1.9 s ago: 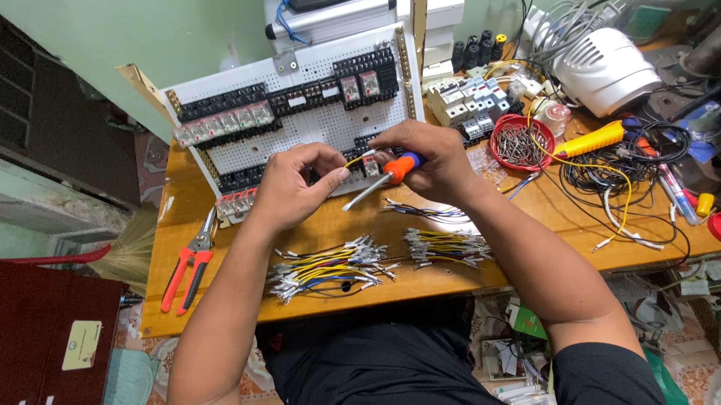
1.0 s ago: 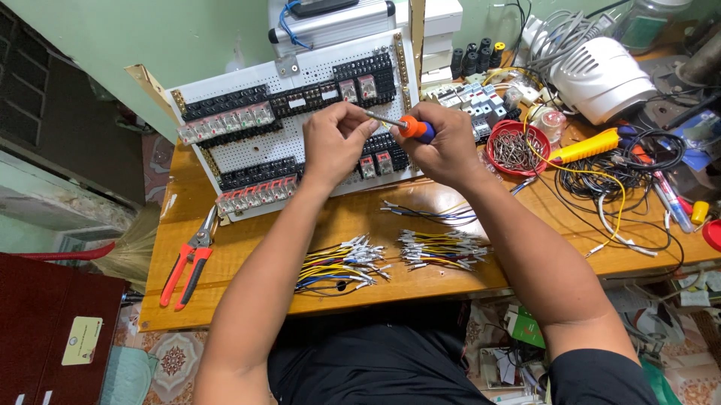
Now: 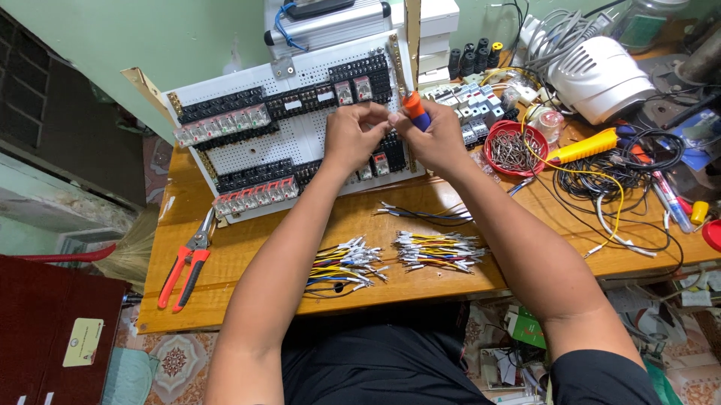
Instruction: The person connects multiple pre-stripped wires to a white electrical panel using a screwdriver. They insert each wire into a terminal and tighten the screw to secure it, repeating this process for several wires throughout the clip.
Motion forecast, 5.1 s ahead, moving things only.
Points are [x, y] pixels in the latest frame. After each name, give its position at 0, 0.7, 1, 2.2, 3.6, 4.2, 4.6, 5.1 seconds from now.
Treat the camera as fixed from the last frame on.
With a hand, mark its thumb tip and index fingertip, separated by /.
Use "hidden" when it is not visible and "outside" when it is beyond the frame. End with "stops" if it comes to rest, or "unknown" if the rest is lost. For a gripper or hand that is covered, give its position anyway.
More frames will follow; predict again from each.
orange and blue screwdriver: [411, 102] [416, 100] [410, 106] [432, 82] [419, 97] [423, 97] [418, 100] [418, 100]
short yellow wire with white ends: [380, 122] [374, 124] [371, 125] [402, 112] [393, 112] [399, 116] [395, 120] [391, 113]
left hand: [388, 126]/[394, 115] [378, 135]/[383, 117] [376, 132]/[381, 123] [402, 123]/[405, 117] [389, 115]/[393, 109] [402, 123]/[404, 116] [394, 130]/[395, 122] [390, 119]/[388, 119]
right hand: [399, 117]/[401, 128] [394, 119]/[394, 122] [391, 117]/[391, 119] [407, 100]/[408, 111] [403, 114]/[403, 107] stops

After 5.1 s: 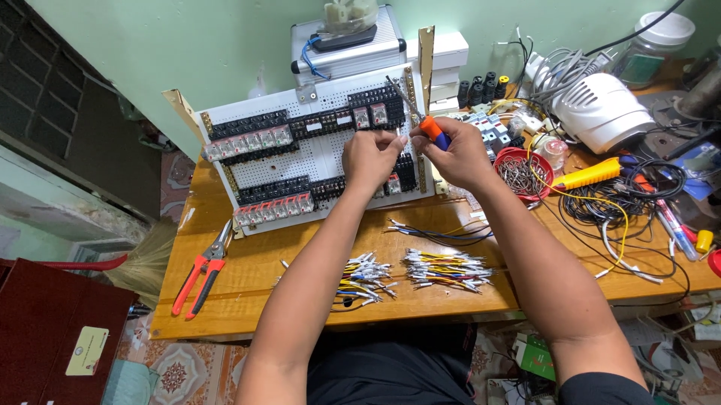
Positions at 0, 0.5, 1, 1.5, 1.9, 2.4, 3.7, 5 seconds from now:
orange and blue screwdriver: [428, 125] [431, 122] [446, 100] [431, 113] [428, 140] [416, 137] [422, 174] [378, 230]
short yellow wire with white ends: [403, 136] [408, 141] hidden hidden hidden hidden hidden [302, 132]
left hand: [401, 141]/[400, 141] [407, 145]/[403, 146] [398, 146]/[399, 147] [392, 150]/[397, 150] [389, 149]/[398, 150] [393, 146]/[397, 145] [402, 147]/[407, 146] [293, 140]/[296, 131]
right hand: [415, 138]/[414, 133] [418, 135]/[418, 131] [449, 114]/[449, 100] [442, 121]/[447, 113] [434, 145]/[452, 142] [417, 141]/[425, 141] [433, 161]/[453, 144] [393, 250]/[402, 227]

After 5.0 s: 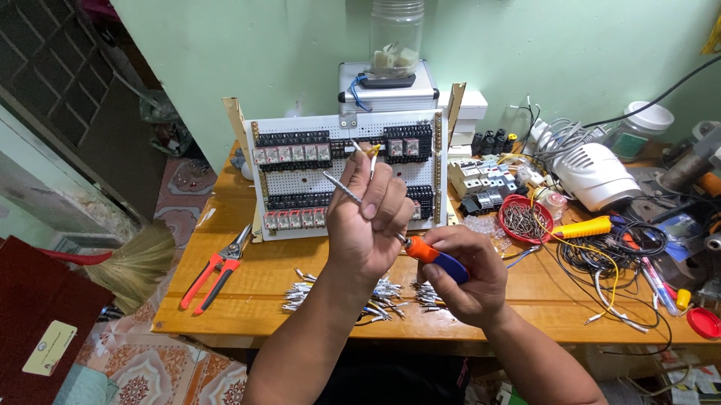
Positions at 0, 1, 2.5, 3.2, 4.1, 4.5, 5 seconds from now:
orange and blue screwdriver: [417, 247] [423, 260] [464, 167] [454, 175] [434, 158] stops
short yellow wire with white ends: [373, 151] [384, 165] hidden hidden hidden hidden hidden
left hand: [361, 157]/[370, 149] [368, 168]/[383, 162] [416, 183]/[416, 185] stops
right hand: [429, 268]/[440, 248] [435, 275]/[444, 262] [471, 166]/[490, 161] [454, 180]/[468, 174] [440, 161]/[432, 150] [438, 170]/[436, 153] [441, 171]/[432, 150]

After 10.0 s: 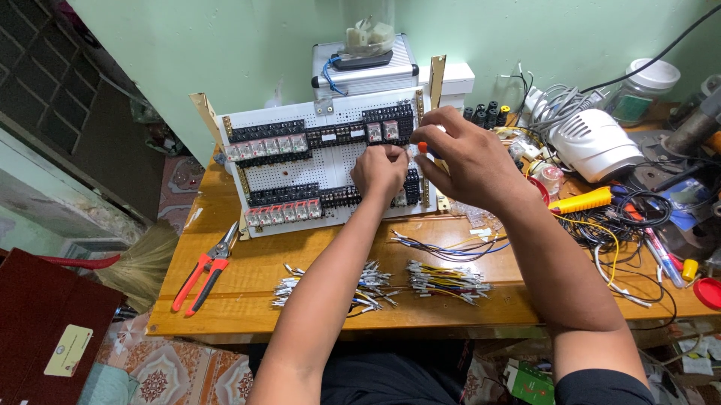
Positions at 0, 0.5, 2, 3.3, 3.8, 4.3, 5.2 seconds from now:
left hand: [403, 155]/[407, 157] [404, 155]/[406, 156] [405, 152]/[406, 156] [406, 165]/[404, 157] [404, 166]/[405, 164] [404, 164]/[407, 172] [407, 164]/[408, 165]
right hand: [420, 155]/[418, 141] [425, 159]/[421, 141] [422, 155]/[418, 135] [423, 151]/[430, 143] [424, 151]/[431, 140] [423, 153]/[431, 140] [417, 168]/[427, 155]

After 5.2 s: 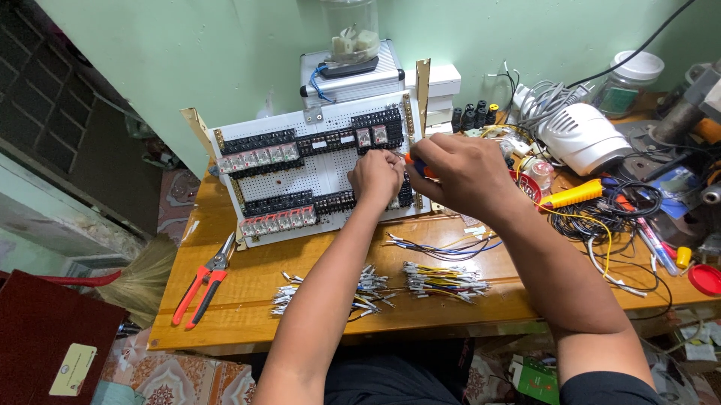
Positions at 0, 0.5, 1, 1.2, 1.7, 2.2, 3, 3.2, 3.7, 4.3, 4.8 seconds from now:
orange and blue screwdriver: [409, 159] [433, 185] [429, 189] [425, 191] [417, 190] [414, 190] [418, 186] stops
right hand: [407, 170]/[415, 157] [433, 192]/[443, 187] [429, 198]/[438, 191] [426, 202]/[431, 192] [423, 207]/[423, 192] [412, 206]/[411, 200] [424, 199]/[425, 195] [418, 194]/[433, 188] [428, 199]/[420, 191] stops

